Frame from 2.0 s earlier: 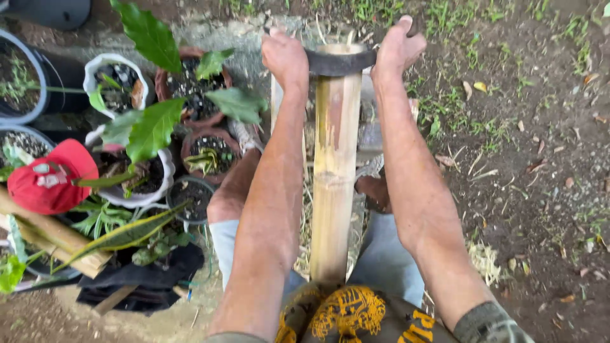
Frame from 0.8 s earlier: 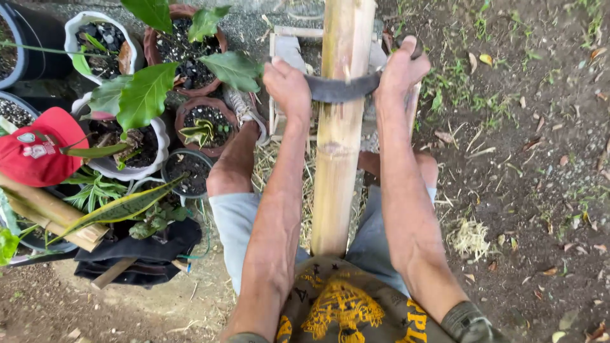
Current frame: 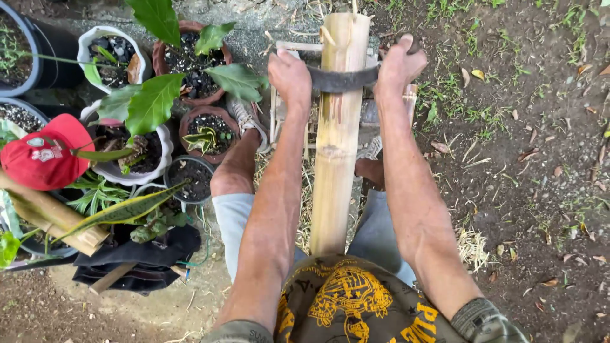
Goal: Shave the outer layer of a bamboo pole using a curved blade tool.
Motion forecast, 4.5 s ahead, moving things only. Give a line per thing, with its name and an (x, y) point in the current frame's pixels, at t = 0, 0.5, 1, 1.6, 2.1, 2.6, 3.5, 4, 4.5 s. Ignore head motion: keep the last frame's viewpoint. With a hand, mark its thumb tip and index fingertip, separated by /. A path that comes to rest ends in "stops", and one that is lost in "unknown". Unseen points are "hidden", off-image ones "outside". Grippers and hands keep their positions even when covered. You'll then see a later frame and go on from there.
curved metal blade: (340, 82) (335, 150) (337, 77) (343, 11) (336, 102) (348, 18) (331, 143) (334, 83) (342, 8)
left hand: (279, 49)/(289, 58) (280, 122)/(289, 130) (275, 47)/(287, 59) outside (274, 62)/(283, 69) outside (275, 112)/(287, 120) (276, 52)/(289, 64) outside
right hand: (409, 36)/(400, 48) (397, 111)/(395, 117) (407, 26)/(397, 40) outside (403, 56)/(394, 65) outside (394, 102)/(391, 108) (405, 30)/(399, 40) outside

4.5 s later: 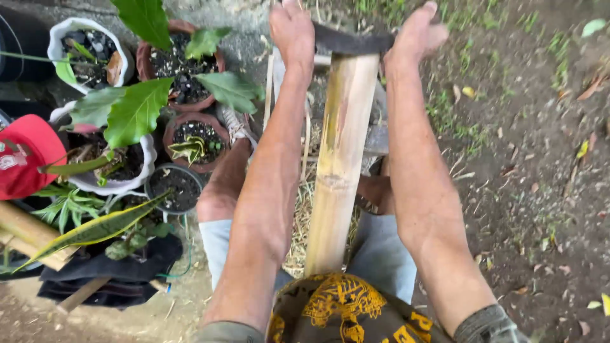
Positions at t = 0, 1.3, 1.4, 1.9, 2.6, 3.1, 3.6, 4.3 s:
curved metal blade: (351, 44) (349, 139) (342, 149) (344, 170) (348, 122) (357, 52) (350, 99) (339, 161)
left hand: (286, 4)/(293, 23) (354, 243)/(340, 218) (357, 239)/(340, 212) (291, 144)/(294, 151) (288, 87)/(293, 95) (295, 5)/(302, 16) (294, 59)/(292, 62) (282, 139)/(287, 145)
right hand: (429, 7)/(419, 18) (433, 105)/(422, 108) (423, 113)/(413, 118) (405, 124)/(395, 130) (408, 73)/(397, 85) (423, 18)/(412, 29) (421, 53)/(408, 66) (403, 123)/(394, 125)

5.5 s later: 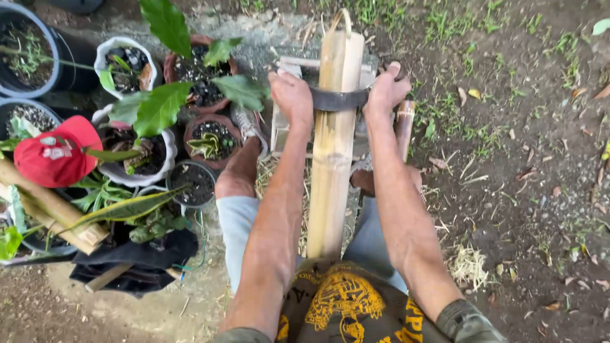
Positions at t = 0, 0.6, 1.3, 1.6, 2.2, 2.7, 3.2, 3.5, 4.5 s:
curved metal blade: (337, 101) (330, 151) (329, 143) (332, 127) (345, 55) (345, 54) (337, 114) (330, 168) (334, 140)
left hand: (282, 72)/(286, 80) (275, 127)/(281, 135) (273, 116)/(280, 121) (275, 101)/(283, 109) (289, 19)/(291, 24) (286, 21)/(293, 29) (280, 86)/(285, 90) (278, 143)/(283, 148) (279, 116)/(287, 124)
right hand: (396, 63)/(390, 73) (385, 111)/(378, 115) (388, 97)/(380, 103) (393, 82)/(384, 91) (414, 3)/(406, 20) (407, 7)/(402, 22) (396, 72)/(387, 82) (385, 125)/(382, 129) (394, 98)/(385, 108)

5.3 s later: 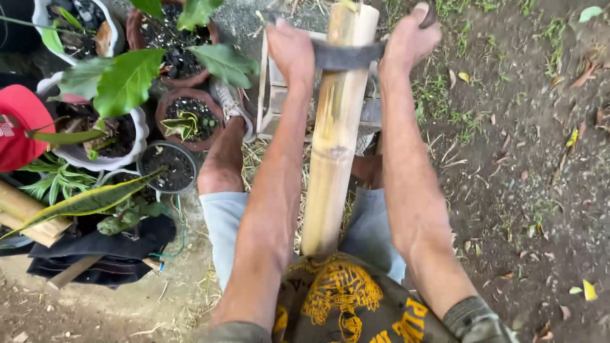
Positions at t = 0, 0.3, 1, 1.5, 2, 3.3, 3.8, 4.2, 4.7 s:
curved metal blade: (345, 57) (333, 149) (345, 83) (349, 33) (351, 28) (354, 56) (376, 40) (390, 49) (367, 92)
thick pale bamboo pole: (335, 133) (335, 133) (335, 133) (335, 133) (335, 133) (335, 133) (335, 133) (342, 147) (344, 142)
left hand: (285, 31)/(288, 38) (279, 117)/(286, 123) (286, 53)/(292, 63) outside outside/(298, 4) (292, 18)/(303, 33) (300, 103)/(296, 106) (341, 213)/(334, 185) (347, 206)/(329, 179)
right hand: (422, 16)/(411, 28) (400, 102)/(393, 108) (421, 38)/(411, 48) outside outside (437, 6)/(425, 18) (462, 32)/(451, 37) (458, 63)/(449, 65) (453, 88)/(441, 90)

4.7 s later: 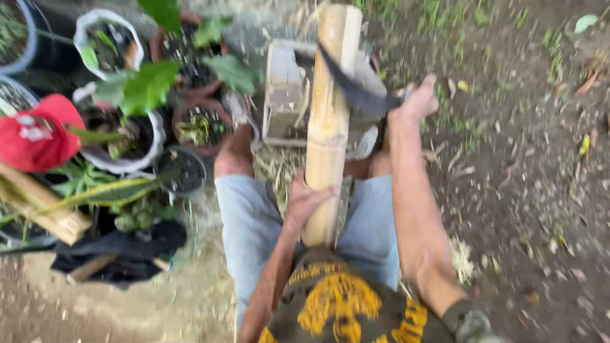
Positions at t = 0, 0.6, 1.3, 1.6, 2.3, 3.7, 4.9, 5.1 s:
curved metal blade: (355, 94) (341, 134) (343, 136) (345, 121) (358, 49) (340, 132) (353, 53) (348, 115)
thick pale bamboo pole: (328, 129) (344, 142) stops
left hand: (337, 194)/(321, 172) (294, 108)/(298, 115) (292, 99)/(299, 106) (294, 85)/(305, 95) (305, 13)/(311, 24) (289, 102)/(299, 110) (301, 27)/(307, 37) (298, 84)/(309, 93)
right hand: (432, 85)/(422, 87) (401, 100)/(401, 100) (402, 96)/(396, 99) (406, 82)/(398, 90) (423, 13)/(415, 28) (399, 89)/(391, 97) (421, 18)/(412, 27) (413, 74)/(407, 80)

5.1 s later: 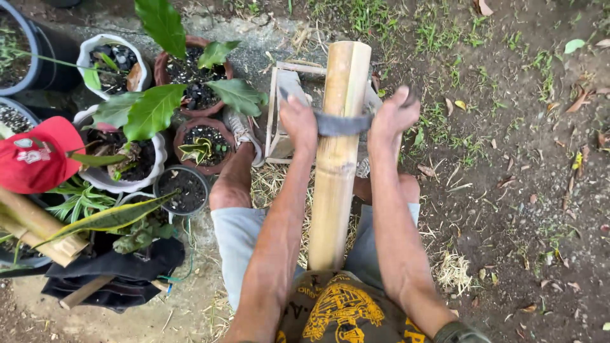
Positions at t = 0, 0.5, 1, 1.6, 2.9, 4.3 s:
curved metal blade: (341, 126) (340, 134) (347, 69) (344, 75) (345, 151) (346, 103)
left hand: (292, 95)/(302, 104) (292, 105)/(302, 115) (292, 36)/(302, 47) (291, 48)/(302, 58) (292, 129)/(305, 136) (295, 82)/(307, 92)
right hand: (405, 87)/(399, 92) (403, 103)/(398, 109) (418, 26)/(406, 36) (412, 26)/(407, 35) (405, 102)/(402, 108) (406, 41)/(408, 48)

